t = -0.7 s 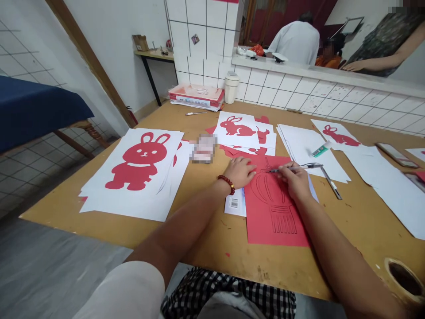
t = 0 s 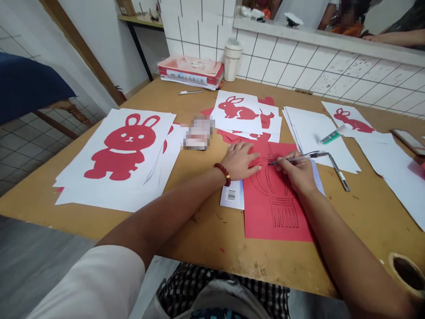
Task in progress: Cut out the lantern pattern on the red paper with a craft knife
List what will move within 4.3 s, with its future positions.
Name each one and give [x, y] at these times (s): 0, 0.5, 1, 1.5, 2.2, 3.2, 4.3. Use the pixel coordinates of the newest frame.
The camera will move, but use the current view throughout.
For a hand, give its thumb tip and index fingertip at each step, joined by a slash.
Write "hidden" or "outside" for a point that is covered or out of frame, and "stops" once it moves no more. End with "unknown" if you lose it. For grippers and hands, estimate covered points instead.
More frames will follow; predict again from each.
black and silver pen: [297, 158] [299, 157] [298, 158] [297, 159] [296, 159] [296, 159] [298, 167]
right hand: [276, 156]/[283, 161] [277, 156]/[285, 160] [277, 156]/[284, 161] [276, 157]/[283, 162] [275, 158]/[282, 163] [274, 161]/[282, 165] [277, 167]/[282, 171]

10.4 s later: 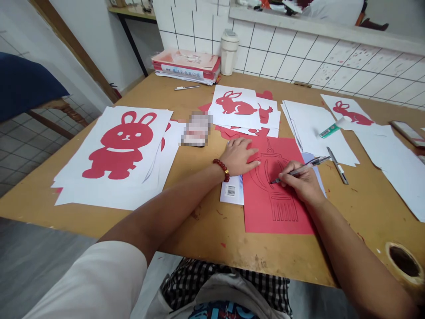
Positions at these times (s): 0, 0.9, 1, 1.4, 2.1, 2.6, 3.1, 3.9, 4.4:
black and silver pen: [300, 170] [301, 171] [309, 167] [313, 164] [308, 165] stops
left hand: [258, 163]/[257, 152] [258, 163]/[257, 152] [258, 163]/[257, 152] [257, 161]/[256, 151] [245, 161]/[243, 146] stops
right hand: [277, 174]/[283, 178] [281, 176]/[287, 180] [287, 173]/[293, 175] [294, 167]/[301, 170] [291, 171]/[297, 173] [293, 170]/[299, 172] [292, 171]/[298, 173] [290, 171]/[297, 173] [289, 172]/[295, 174]

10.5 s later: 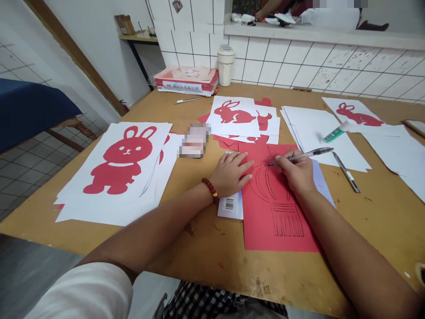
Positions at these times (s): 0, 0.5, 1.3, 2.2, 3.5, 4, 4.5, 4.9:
right hand: [275, 156]/[282, 164] [279, 157]/[286, 163] [276, 159]/[281, 166] [274, 161]/[280, 167] [272, 164]/[279, 170] stops

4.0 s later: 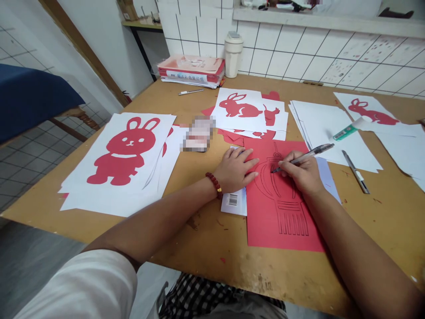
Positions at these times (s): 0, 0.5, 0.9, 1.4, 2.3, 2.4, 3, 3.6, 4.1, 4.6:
black and silver pen: [303, 159] [303, 159] [302, 159] [304, 161] [306, 167] [306, 167] [307, 168] [306, 169] [306, 170] [325, 163]
right hand: [278, 162]/[285, 168] [278, 163]/[285, 169] [278, 164]/[285, 170] [280, 165]/[286, 172] [280, 169]/[287, 176] [280, 170]/[288, 176] [279, 171]/[287, 178] [279, 172]/[287, 179] [280, 174]/[287, 180] [298, 162]/[308, 169]

